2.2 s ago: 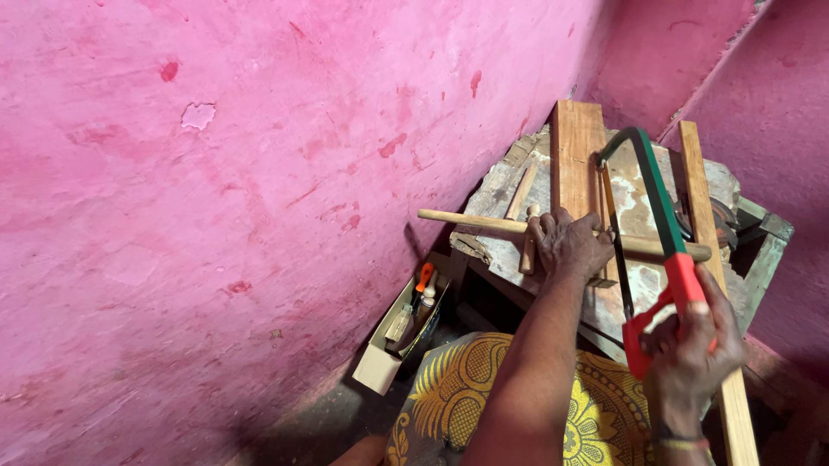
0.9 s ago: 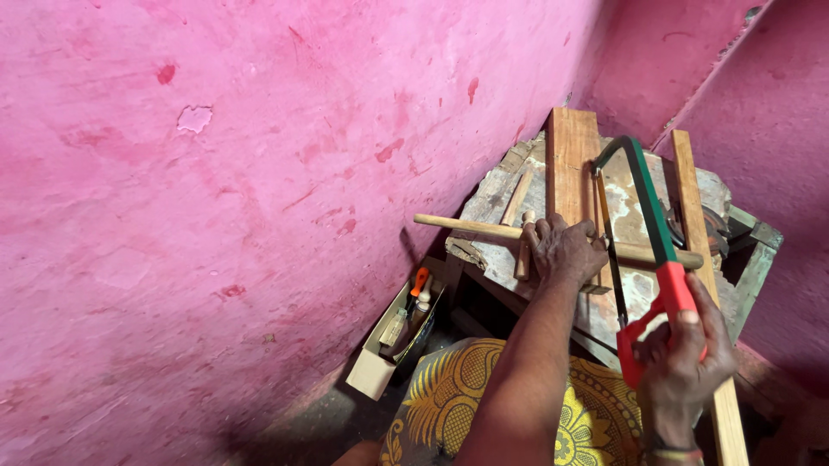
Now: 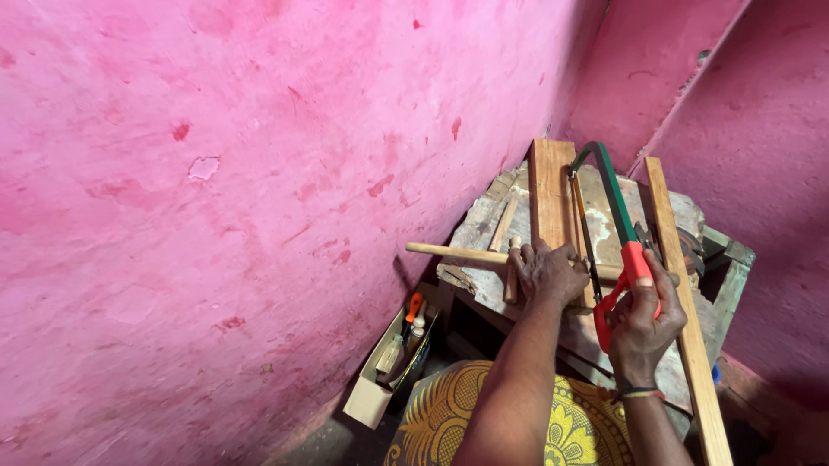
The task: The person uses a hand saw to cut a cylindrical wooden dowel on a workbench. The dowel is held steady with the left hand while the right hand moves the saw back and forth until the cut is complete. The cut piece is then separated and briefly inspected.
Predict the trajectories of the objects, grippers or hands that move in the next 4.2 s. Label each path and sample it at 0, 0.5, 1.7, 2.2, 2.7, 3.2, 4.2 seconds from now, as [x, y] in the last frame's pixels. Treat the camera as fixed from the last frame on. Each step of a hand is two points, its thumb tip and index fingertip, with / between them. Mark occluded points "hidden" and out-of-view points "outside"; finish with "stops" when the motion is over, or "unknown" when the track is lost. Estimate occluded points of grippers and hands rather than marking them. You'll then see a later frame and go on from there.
green hacksaw with red handle: [611, 246] [615, 274] [624, 285] [614, 259] [608, 247] [614, 265] [609, 274]
right hand: [647, 279]/[646, 254] [654, 316]/[655, 290] [663, 332]/[665, 305] [650, 297]/[653, 271] [643, 284]/[645, 258] [652, 307]/[654, 281] [647, 319]/[649, 290]

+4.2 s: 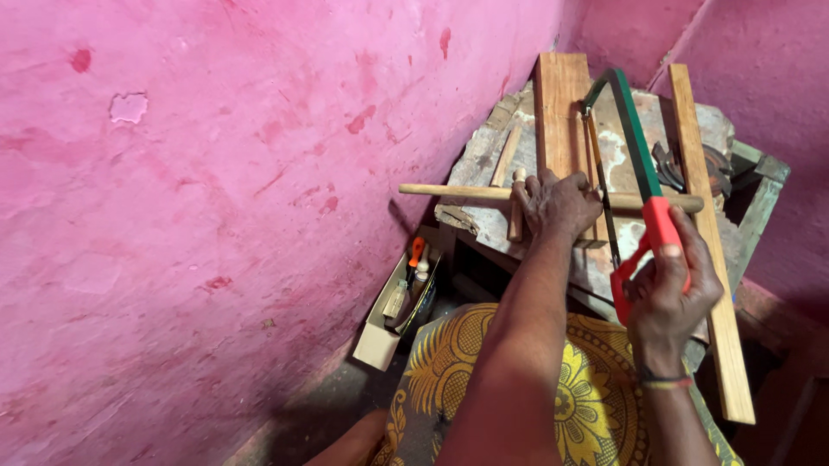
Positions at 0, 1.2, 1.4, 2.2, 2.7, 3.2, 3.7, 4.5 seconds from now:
green hacksaw with red handle: [630, 197] [640, 185] [635, 209] [622, 183] [636, 208] [784, 147] hidden hidden
left hand: [594, 201]/[588, 191] [594, 198]/[587, 190] [596, 200]/[589, 190] [593, 194]/[586, 185] [594, 197]/[587, 189] [594, 194]/[584, 188] [589, 201]/[596, 184] [604, 195]/[612, 172]
right hand: [671, 244]/[675, 212] [672, 232]/[673, 199] [684, 264]/[685, 229] [676, 227]/[675, 196] [686, 264]/[685, 231] [801, 209]/[783, 173] outside outside

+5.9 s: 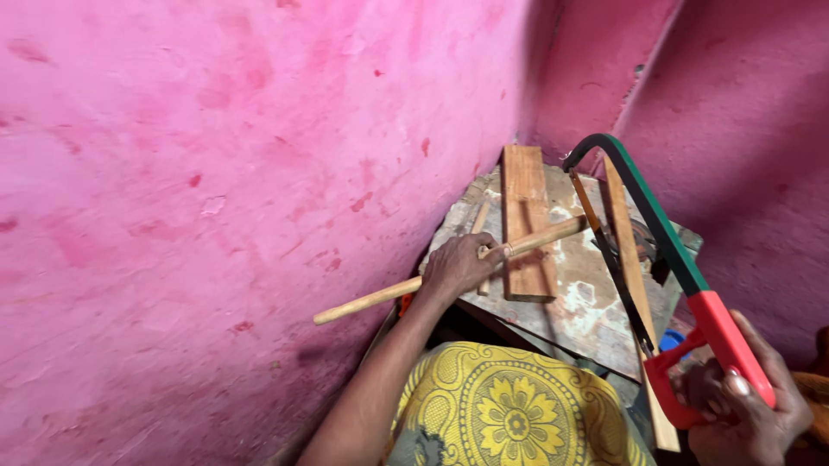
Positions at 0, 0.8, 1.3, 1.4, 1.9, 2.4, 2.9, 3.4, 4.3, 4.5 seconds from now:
green hacksaw with red handle: [658, 282] [473, 181] [427, 212] [424, 214] [440, 214] [409, 185] stops
long round wooden dowel: [453, 271] [414, 296] [415, 292] [415, 290] [412, 261] [410, 266] [454, 273] [426, 283] [378, 269] [379, 271]
left hand: [504, 254]/[492, 250] [451, 263]/[441, 271] [446, 267]/[443, 270] [447, 268]/[443, 268] [429, 247]/[428, 244] [426, 240]/[430, 237] [465, 261]/[457, 260] [460, 251]/[471, 239] [418, 248]/[426, 232] [422, 254]/[428, 234]
right hand: [732, 372]/[734, 326] [733, 331]/[719, 345] [629, 303]/[616, 317] [625, 304]/[610, 311] [615, 303]/[600, 301] [613, 314]/[615, 310] [523, 238]/[510, 239] [524, 234]/[508, 241] [434, 292]/[460, 224] [458, 274]/[485, 209]

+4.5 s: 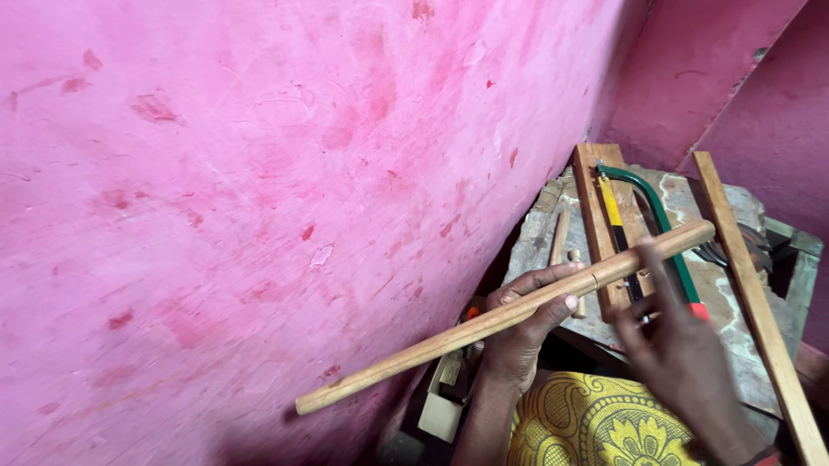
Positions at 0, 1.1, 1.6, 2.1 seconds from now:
long round wooden dowel: [512, 315] [510, 299] stops
left hand: [573, 299]/[572, 272] [555, 281]/[557, 269] [561, 287]/[552, 270] [561, 285]/[555, 271]
right hand: [601, 317]/[639, 240] [559, 342]/[583, 265] [578, 331]/[612, 256] [579, 328]/[607, 256]

